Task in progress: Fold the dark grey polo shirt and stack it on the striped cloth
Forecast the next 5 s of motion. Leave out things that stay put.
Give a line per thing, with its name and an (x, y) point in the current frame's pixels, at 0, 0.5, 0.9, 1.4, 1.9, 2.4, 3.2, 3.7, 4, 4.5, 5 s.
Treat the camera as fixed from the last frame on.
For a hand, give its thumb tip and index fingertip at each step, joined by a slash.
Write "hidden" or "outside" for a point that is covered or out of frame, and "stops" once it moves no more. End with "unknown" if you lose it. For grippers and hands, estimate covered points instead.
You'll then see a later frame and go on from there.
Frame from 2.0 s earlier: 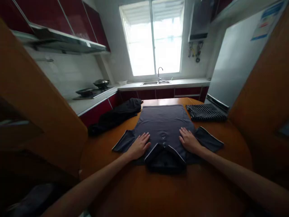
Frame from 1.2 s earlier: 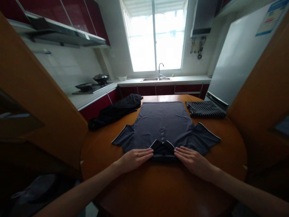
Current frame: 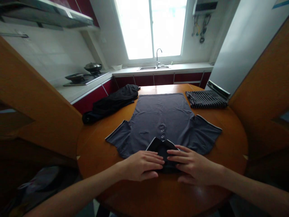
left hand: (158, 174)/(165, 169) (161, 156)/(165, 139) (152, 128)/(154, 121) (147, 129)/(147, 122) (147, 129)/(147, 122) (146, 129)/(147, 122) (147, 129)/(147, 122) (147, 129)/(147, 122) (147, 129)/(147, 122) (156, 115)/(157, 110) (163, 107)/(163, 103)
right hand: (180, 176)/(175, 172) (168, 153)/(162, 138) (178, 127)/(174, 119) (213, 132)/(210, 126) (220, 133)/(220, 130) (223, 130)/(223, 127) (200, 149)/(195, 151) (185, 137)/(179, 127) (170, 118)/(173, 111) (166, 113)/(167, 107) (164, 106)/(164, 102)

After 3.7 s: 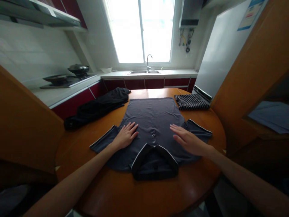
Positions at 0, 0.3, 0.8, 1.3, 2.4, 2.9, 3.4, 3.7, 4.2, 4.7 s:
dark grey polo shirt: (153, 127) (152, 127) (154, 129) (154, 132) (154, 134) (154, 131) stops
left hand: (137, 133)/(138, 125) (137, 133)/(138, 126) (147, 118)/(147, 113) (153, 110)/(154, 106) (150, 105)/(149, 102) (149, 116)/(151, 111) (115, 124)/(114, 121) (101, 146)/(96, 145) (104, 131)/(101, 135) (120, 122)/(121, 122)
right hand: (173, 137)/(168, 129) (160, 121)/(163, 114) (156, 116)/(158, 111) (154, 110)/(155, 106) (155, 103)/(156, 101) (150, 113)/(150, 108) (148, 122)/(145, 118) (132, 139)/(127, 134) (129, 128)/(126, 127) (133, 129)/(132, 122)

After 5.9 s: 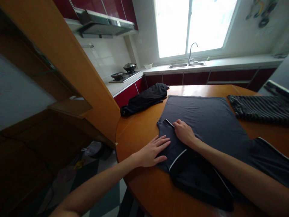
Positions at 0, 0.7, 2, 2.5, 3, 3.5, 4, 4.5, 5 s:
left hand: (166, 159)/(172, 144) (155, 134)/(157, 137) (159, 122)/(157, 124) (161, 122)/(164, 122) (164, 158)/(171, 144) (152, 161)/(157, 164) (168, 151)/(176, 141) (161, 157)/(161, 159) (160, 142)/(164, 140)
right hand: (176, 126)/(173, 127) (170, 129)/(166, 125) (175, 126)/(172, 124) (176, 126)/(172, 125) (176, 126)/(175, 127) (176, 126)/(175, 127) (176, 125)/(175, 126) (180, 120)/(177, 120) (175, 123)/(175, 123)

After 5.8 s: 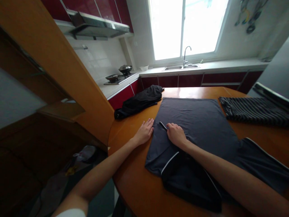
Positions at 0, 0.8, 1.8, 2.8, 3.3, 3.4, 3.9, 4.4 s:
dark grey polo shirt: (190, 136) (187, 135) (192, 133) (190, 131) (189, 131) (190, 131) (192, 131) (194, 131)
left hand: (154, 128)/(155, 122) (155, 157)/(163, 144) (236, 164)/(241, 150) (221, 142)/(227, 133) (217, 143)/(224, 136) (220, 146)/(231, 140) (232, 201)/(255, 200) (234, 203)/(264, 213)
right hand: (168, 129)/(167, 128) (169, 128)/(167, 128) (270, 165)/(274, 161) (236, 134)/(234, 134) (230, 136)/(229, 139) (230, 135)/(229, 138) stops

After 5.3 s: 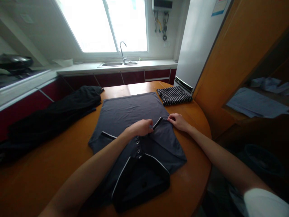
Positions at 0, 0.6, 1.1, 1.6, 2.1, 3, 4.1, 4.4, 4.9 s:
dark grey polo shirt: (136, 133) (136, 132) (133, 138) (136, 134) stops
left hand: (151, 131)/(152, 127) (153, 138)/(159, 138) (118, 128)/(125, 126) (128, 149)/(134, 139) (129, 149)/(134, 138) (101, 134)/(104, 128) (88, 143)/(90, 142) (90, 143)/(91, 145) (91, 142)/(91, 144)
right hand: (167, 119)/(168, 121) (168, 120)/(168, 121) (173, 116)/(171, 116) (167, 140)/(163, 126) (166, 133)/(161, 120) (168, 120)/(168, 112) (173, 110)/(172, 110) (169, 121)/(171, 122) (171, 121)/(173, 122)

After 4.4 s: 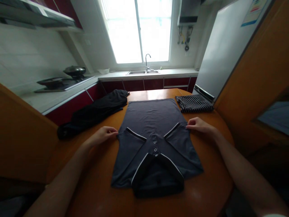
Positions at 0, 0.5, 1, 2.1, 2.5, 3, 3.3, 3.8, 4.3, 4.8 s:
left hand: (119, 134)/(118, 135) (120, 133)/(118, 135) (120, 132)/(118, 135) (120, 132)/(118, 135) (120, 132)/(118, 135) (121, 132)/(119, 135) (121, 132)/(119, 135) (121, 132)/(119, 135) (130, 130)/(133, 126) (135, 135)/(135, 127)
right hand: (186, 127)/(188, 128) (188, 127)/(190, 129) (189, 129)/(191, 130) (179, 121)/(177, 115) (179, 125)/(181, 126) (184, 120)/(184, 118) (175, 123)/(177, 116) (176, 123)/(179, 117) (178, 123)/(178, 116) (172, 128)/(171, 122)

